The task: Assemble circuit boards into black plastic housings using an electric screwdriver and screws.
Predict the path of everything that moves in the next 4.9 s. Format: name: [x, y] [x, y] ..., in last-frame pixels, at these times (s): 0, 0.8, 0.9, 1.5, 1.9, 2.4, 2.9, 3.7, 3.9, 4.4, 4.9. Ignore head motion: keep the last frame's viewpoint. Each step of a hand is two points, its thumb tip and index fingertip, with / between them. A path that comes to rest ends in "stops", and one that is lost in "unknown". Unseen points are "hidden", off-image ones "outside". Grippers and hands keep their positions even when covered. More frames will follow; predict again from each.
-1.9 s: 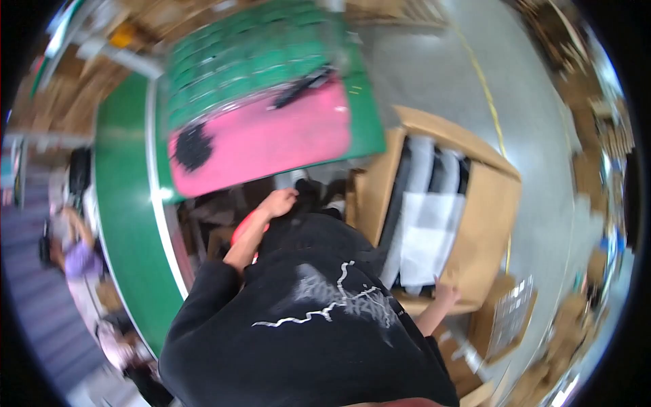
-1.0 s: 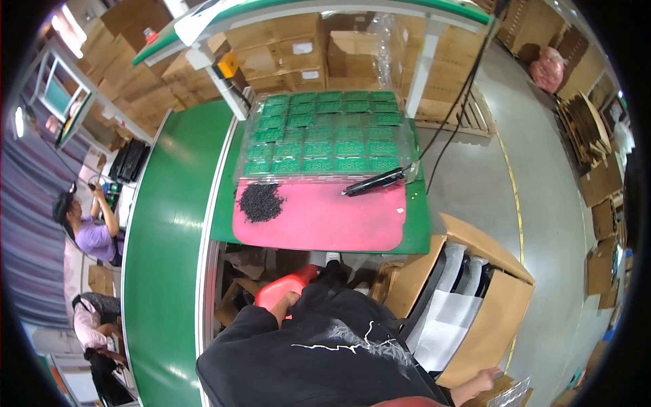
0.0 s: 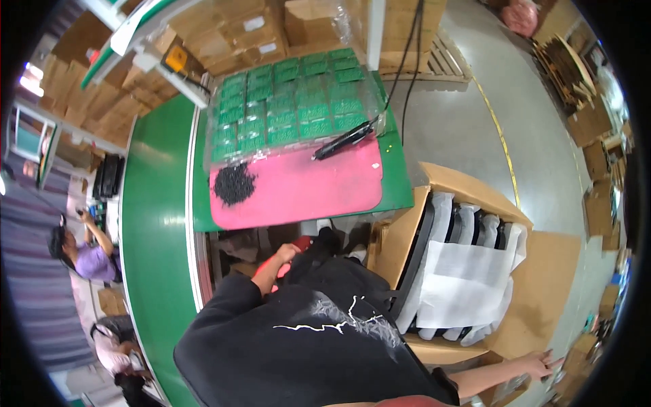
large cardboard box: [463, 270] [367, 248] stops
red stool: [280, 263] [292, 279] [293, 297] [269, 249] [220, 275] hidden hidden hidden hidden hidden hidden
small dark hand tool: hidden [325, 195] [326, 203] [293, 186] [204, 208] stops
black plastic housing: [414, 259] hidden hidden hidden hidden hidden hidden hidden hidden [493, 300] [324, 201]
left hand: [295, 251]/[299, 251] [282, 293]/[261, 296] [284, 304]/[268, 309] [267, 256]/[268, 261] [193, 305]/[166, 296] [178, 268]/[157, 273] [176, 219]/[163, 218] [331, 272]/[335, 273] [336, 256]/[340, 258] [330, 259]/[335, 260] [267, 220]/[265, 207]
right hand: [552, 365]/[554, 368] [332, 199]/[321, 186] [330, 204]/[320, 193] [298, 188]/[291, 175] [211, 204]/[201, 200] [286, 203]/[266, 195] [391, 200]/[387, 181] [412, 248]/[427, 234] [423, 246]/[439, 233] [523, 302]/[538, 289] [325, 180]/[326, 173]

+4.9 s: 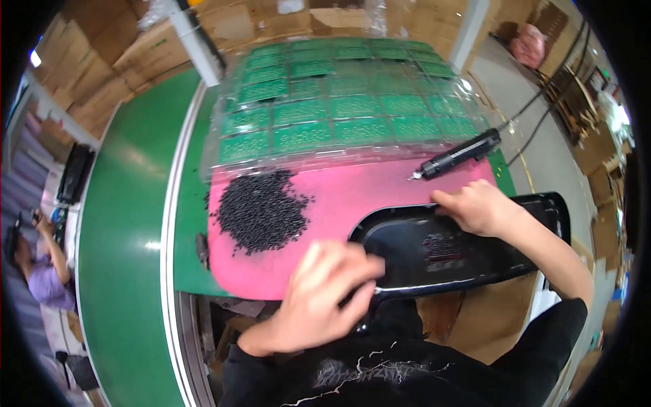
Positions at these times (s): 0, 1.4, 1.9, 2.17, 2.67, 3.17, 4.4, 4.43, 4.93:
black plastic housing: [453, 247] [393, 231] stops
green circuit board: hidden [381, 195] [386, 250] [401, 240] [391, 230] [388, 222] stops
black electric screwdriver: [460, 155] [460, 155] [460, 155] [460, 155] [460, 155] [460, 155] [460, 151] [463, 143] [451, 139]
left hand: [367, 291]/[373, 266] [358, 214]/[372, 189] [362, 255]/[380, 246] [371, 266]/[382, 217] [359, 256]/[366, 211] [359, 252]/[365, 208] [286, 208]/[288, 194] [286, 207]/[289, 193] [322, 192]/[323, 182]
right hand: [447, 213]/[448, 202] [407, 201]/[413, 142] [415, 241]/[415, 223] [435, 220]/[438, 212] [424, 247]/[423, 212] [421, 235]/[419, 204] [485, 133]/[487, 120] [482, 128]/[491, 111] [477, 111]/[460, 101]

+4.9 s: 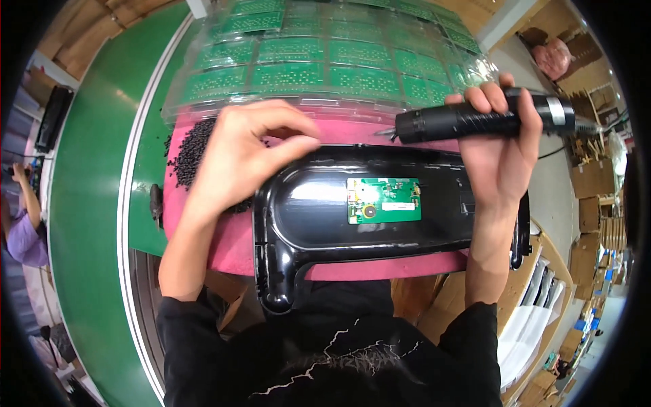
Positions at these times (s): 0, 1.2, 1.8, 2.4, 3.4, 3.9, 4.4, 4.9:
black electric screwdriver: [483, 117] [471, 195] [471, 199] [465, 200] [486, 182] [483, 182] [482, 166] [488, 183]
handful of black screws: [305, 140] [354, 176] [363, 195] [363, 202] [366, 208] [360, 207] stops
left hand: [308, 145]/[310, 133] [347, 172]/[350, 170] [358, 200]/[360, 189] [354, 212]/[354, 196] [351, 213]/[355, 202] [350, 217]/[353, 207] [336, 205]/[349, 204] [351, 210]/[351, 202]
right hand: [526, 96]/[507, 76] [541, 220]/[538, 176] [547, 236]/[548, 192] [534, 245]/[540, 196] [520, 204]/[511, 158] [518, 203]/[509, 158] [489, 163]/[480, 140] [536, 186]/[518, 155]

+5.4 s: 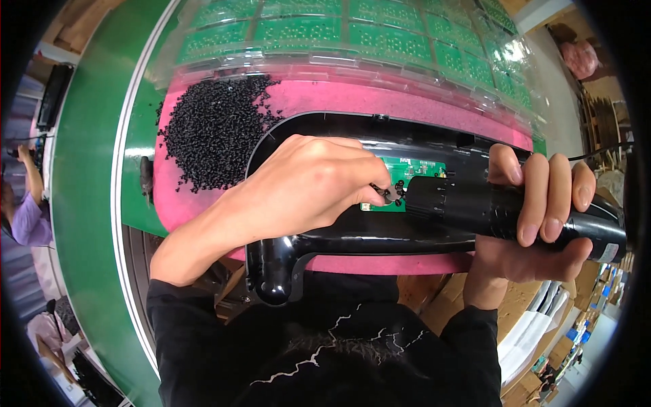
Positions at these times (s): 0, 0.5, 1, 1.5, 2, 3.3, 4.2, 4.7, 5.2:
black electric screwdriver: [514, 214] [509, 216] [505, 203] [505, 193] [509, 146] [500, 236] [503, 239] [521, 247] [536, 245]
handful of black screws: [381, 190] [382, 186] [377, 175] [375, 155] [377, 156] [385, 210] [380, 166] [382, 194] [380, 196]
left hand: [374, 204]/[375, 186] [369, 194]/[371, 179] [362, 172]/[366, 162] [367, 158]/[358, 152] [362, 168]/[360, 157] [375, 208]/[374, 194] [376, 179]/[365, 170] [375, 204]/[373, 189] [375, 206]/[377, 189]
right hand: [582, 261]/[582, 203] [573, 282]/[579, 215] [574, 252]/[572, 194] [506, 233]/[534, 139] [414, 150]/[432, 87] [552, 289]/[582, 221] [398, 265]/[447, 212] [517, 295]/[549, 225] [549, 308]/[578, 229]

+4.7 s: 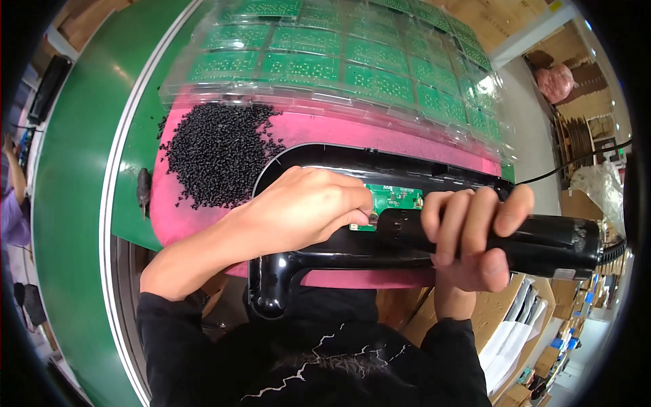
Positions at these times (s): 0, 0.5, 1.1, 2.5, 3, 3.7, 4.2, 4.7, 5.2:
green circuit board: [389, 206] [389, 206] [389, 206] [379, 224] [276, 230] hidden hidden hidden hidden
black electric screwdriver: [488, 239] [498, 238] [518, 220] [470, 98] [454, 97] stops
black plastic housing: hidden hidden hidden hidden [513, 302] [513, 302] [513, 302] [509, 305] [533, 341]
left hand: [362, 222]/[361, 209] [363, 224]/[365, 209] [351, 213]/[366, 193] [334, 179]/[322, 166] [173, 219]/[181, 204] [47, 229]/[50, 213] [67, 187]/[62, 169] [326, 289]/[340, 290] [328, 297]/[341, 294]
right hand: [490, 273]/[508, 220] [519, 278]/[533, 220] [575, 271]/[557, 208] [512, 118]/[507, 117] [546, 284]/[552, 277] [508, 319]/[517, 318] [484, 317]/[497, 307] [460, 316]/[464, 304] [529, 350]/[531, 347]

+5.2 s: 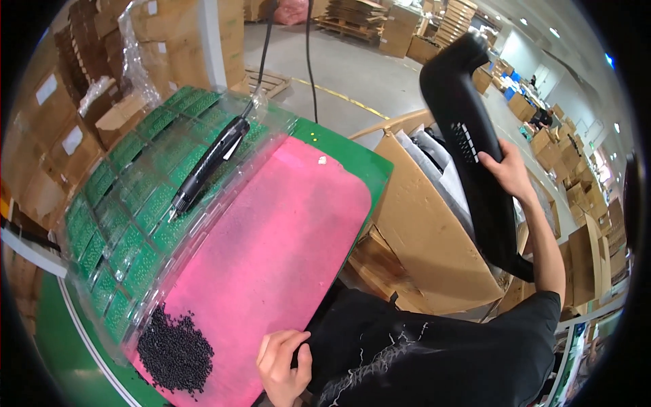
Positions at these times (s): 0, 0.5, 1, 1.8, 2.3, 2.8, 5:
black electric screwdriver: [210, 165] [210, 165] [210, 165] [210, 165] [210, 165] [210, 165] [224, 166]
black plastic housing: [473, 153] [320, 242] [288, 259] [288, 265] [281, 268] stops
green circuit board: hidden hidden [200, 103] [195, 96] [206, 237] [294, 295] [271, 275]
left hand: [306, 341]/[307, 332] [261, 352]/[255, 347] [224, 269]/[215, 268] [219, 278]/[211, 279] [222, 289]/[162, 257] [276, 326]/[253, 288] [186, 304]/[180, 300]
right hand: [479, 160]/[480, 155] [353, 259]/[359, 250] [217, 98]/[208, 90] [210, 86]/[188, 75] [214, 257]/[179, 178] [318, 265]/[307, 254] [209, 171]/[216, 149]

